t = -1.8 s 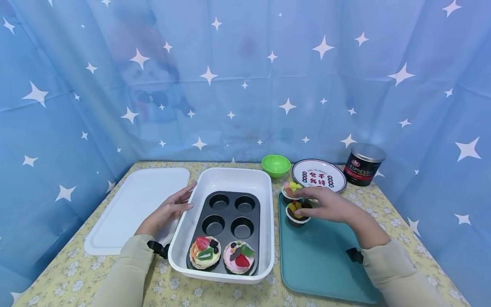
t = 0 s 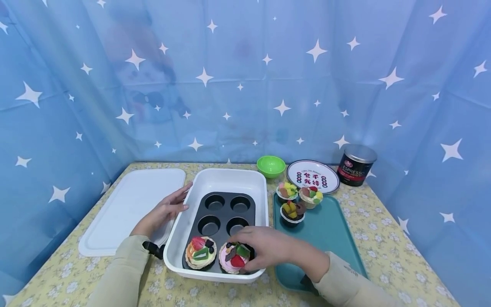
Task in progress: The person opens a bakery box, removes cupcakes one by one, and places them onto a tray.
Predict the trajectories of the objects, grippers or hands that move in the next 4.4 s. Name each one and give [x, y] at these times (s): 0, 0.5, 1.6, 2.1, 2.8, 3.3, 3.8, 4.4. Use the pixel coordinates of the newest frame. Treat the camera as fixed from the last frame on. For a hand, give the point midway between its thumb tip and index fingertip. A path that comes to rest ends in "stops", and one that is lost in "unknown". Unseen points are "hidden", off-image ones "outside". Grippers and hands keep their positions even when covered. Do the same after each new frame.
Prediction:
pink-frosted cupcake with strawberry: [235, 258] [235, 257] [234, 257] [237, 247] [268, 219] [298, 205] [318, 204] [325, 210]
right hand: [238, 257] [238, 257] [239, 257] [244, 246] [274, 219] [302, 207] [324, 205] [330, 208]

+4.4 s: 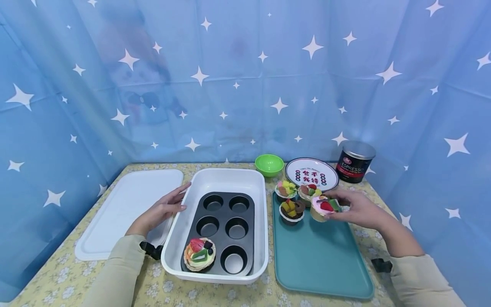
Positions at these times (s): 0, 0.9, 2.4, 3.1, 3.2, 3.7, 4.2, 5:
right hand: [329, 206] [325, 212] [326, 208] [306, 204] [296, 207] [239, 228] [201, 253] [199, 255]

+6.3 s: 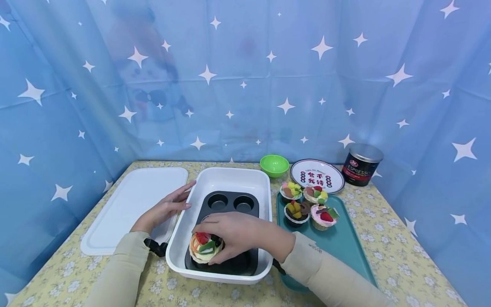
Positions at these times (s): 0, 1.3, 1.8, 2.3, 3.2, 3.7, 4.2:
cream-frosted cupcake with fruit and green wafer: [206, 246] [238, 231] [267, 223] [291, 225] [299, 240] stops
right hand: [206, 248] [239, 233] [269, 225] [292, 225] [301, 237] stops

